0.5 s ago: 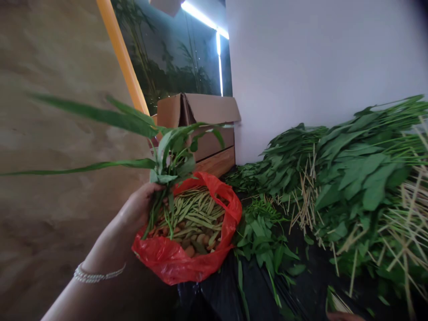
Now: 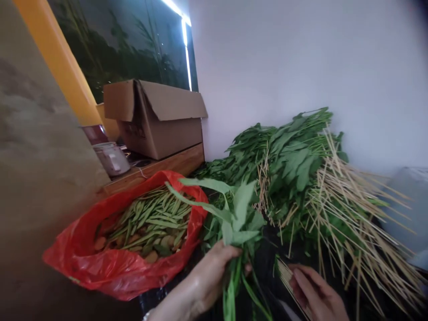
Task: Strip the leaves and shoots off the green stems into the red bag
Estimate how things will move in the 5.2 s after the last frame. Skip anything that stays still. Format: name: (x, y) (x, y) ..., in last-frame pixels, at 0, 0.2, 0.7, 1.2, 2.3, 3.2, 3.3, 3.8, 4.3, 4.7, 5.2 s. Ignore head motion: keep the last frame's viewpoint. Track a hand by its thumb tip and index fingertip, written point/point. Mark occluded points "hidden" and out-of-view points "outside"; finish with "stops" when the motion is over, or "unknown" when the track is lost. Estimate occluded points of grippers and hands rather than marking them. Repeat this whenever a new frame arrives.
bunch of leafy water spinach: (237, 230) (265, 238) (290, 269) (305, 280) (275, 282) stops
leafy water spinach stem: hidden hidden hidden hidden (285, 216) (275, 237) (274, 239) (273, 245) (273, 247) (271, 247) (316, 219)
left hand: (241, 253)/(242, 249) (280, 264)/(277, 251) (306, 303)/(301, 285) (277, 243)/(276, 251) (273, 274)/(268, 272) (255, 232)/(262, 229) (257, 232)/(262, 229) (261, 236)/(264, 233) (260, 236)/(264, 235) (254, 234)/(257, 238) (230, 201)/(229, 198)
right hand: (296, 271)/(290, 270) (318, 269)/(314, 268) (360, 275)/(356, 267) (323, 288)/(321, 285) (308, 242)/(307, 243) (291, 252)/(287, 258) (290, 253)/(286, 261) (284, 255)/(284, 267) (283, 254)/(283, 268) (281, 256)/(280, 269) (343, 253)/(332, 262)

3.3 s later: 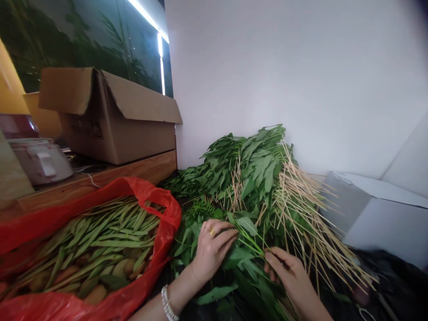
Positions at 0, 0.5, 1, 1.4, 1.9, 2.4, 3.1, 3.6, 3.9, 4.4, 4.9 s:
leafy water spinach stem: (250, 241) (249, 248) (250, 251) (247, 250) (283, 215) (289, 219) (292, 219) (280, 225) (274, 229) (253, 246) (245, 255)
small green leafy shoot: hidden hidden hidden hidden (220, 227) (214, 227) (192, 229) (187, 229) (195, 255) hidden hidden
left hand: (233, 237)/(238, 232) (237, 241)/(240, 236) (237, 241)/(240, 240) (231, 240)/(234, 244) (205, 208)/(204, 204) (209, 211)/(209, 209) (187, 198)/(185, 196) (192, 199)/(191, 195) (204, 234)/(206, 224) unknown
right hand: (264, 253)/(262, 263) (260, 256)/(260, 270) (259, 256)/(259, 272) (257, 258)/(257, 273) (306, 242)/(298, 253) (304, 244)/(302, 254) (303, 244)/(299, 254) (299, 247)/(288, 259) (297, 251)/(289, 259) (283, 261)/(279, 270) (266, 279)/(265, 288)

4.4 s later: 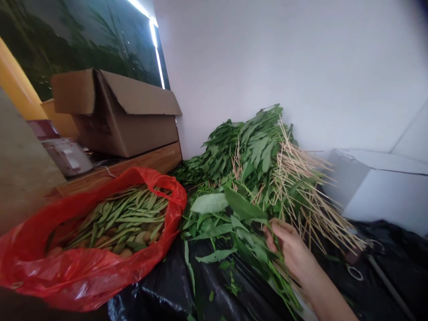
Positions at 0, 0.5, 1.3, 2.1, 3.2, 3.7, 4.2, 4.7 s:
leafy water spinach stem: (246, 214) (238, 221) (242, 235) (234, 234) (237, 237) (241, 223) (240, 228) (241, 236)
right hand: (271, 223)/(268, 231) (255, 237)/(256, 245) (249, 236)/(255, 252) (248, 237)/(249, 249) (247, 241)/(244, 247) (250, 230)/(247, 238) (250, 236)/(247, 244) (248, 239)/(244, 244)

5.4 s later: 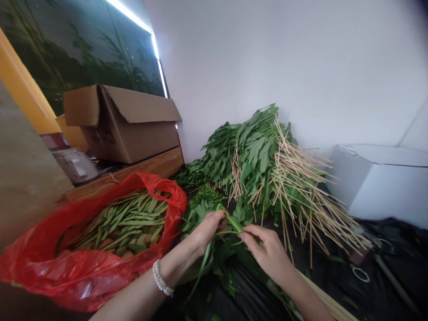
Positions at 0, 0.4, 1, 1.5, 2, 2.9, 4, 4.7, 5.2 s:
leafy water spinach stem: (233, 225) (232, 230) (235, 242) (233, 242) (230, 235) (237, 247) (233, 240) (199, 221) (190, 186)
left hand: (229, 216)/(222, 223) (199, 186)/(196, 196) (231, 241)/(231, 242) (223, 242)/(222, 242) (207, 198)/(208, 201) (234, 256)/(232, 248) (225, 214)/(227, 222) (211, 192)/(209, 201) (208, 176)/(204, 170)
right hand: (241, 232)/(238, 239) (245, 237)/(240, 239) (242, 243)/(239, 241) (244, 243)/(240, 250) (247, 240)/(243, 244) (241, 250)/(240, 256) (243, 246)/(237, 240) (251, 238)/(248, 232) (252, 239)/(247, 231)

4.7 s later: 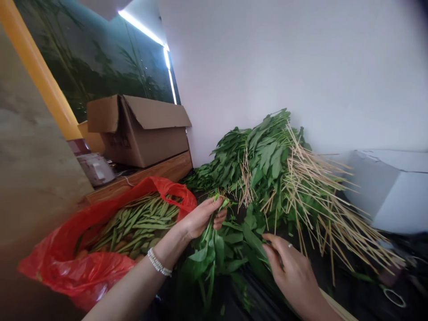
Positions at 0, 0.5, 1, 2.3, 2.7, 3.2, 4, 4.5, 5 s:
leafy water spinach stem: (214, 227) (201, 190) hidden hidden hidden hidden hidden hidden hidden
branched water spinach stem: hidden hidden hidden (268, 231) (264, 224) (263, 230) (266, 215) (250, 229) (258, 221)
left hand: (226, 197)/(223, 206) (219, 181)/(214, 174) (226, 201)/(223, 191) (235, 207)/(240, 201) (249, 221)/(250, 209) (247, 222)/(251, 221) (243, 225)/(245, 230) (236, 206)/(237, 201) (235, 208)/(237, 210)
right hand: (267, 248)/(263, 241) (268, 248)/(263, 240) (269, 247)/(263, 239) (291, 240)/(289, 242) (285, 238)/(279, 225) (281, 243)/(275, 244) (289, 231)/(285, 228) (273, 242)/(268, 234) (276, 235)/(276, 235)

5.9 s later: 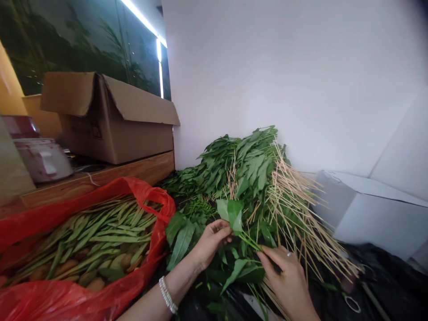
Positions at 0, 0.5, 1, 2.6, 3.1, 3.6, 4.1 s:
branched water spinach stem: (243, 237) (245, 238) (246, 241) (248, 240) (247, 243) (243, 246) (248, 253)
long green leaves: (227, 214) hidden hidden (182, 275) hidden hidden hidden
right hand: (260, 254)/(256, 252) (263, 253)/(259, 248) (261, 253)/(258, 252) (266, 253)/(266, 251) (266, 254)/(262, 251) (262, 258)/(256, 253) (256, 262)/(250, 259)

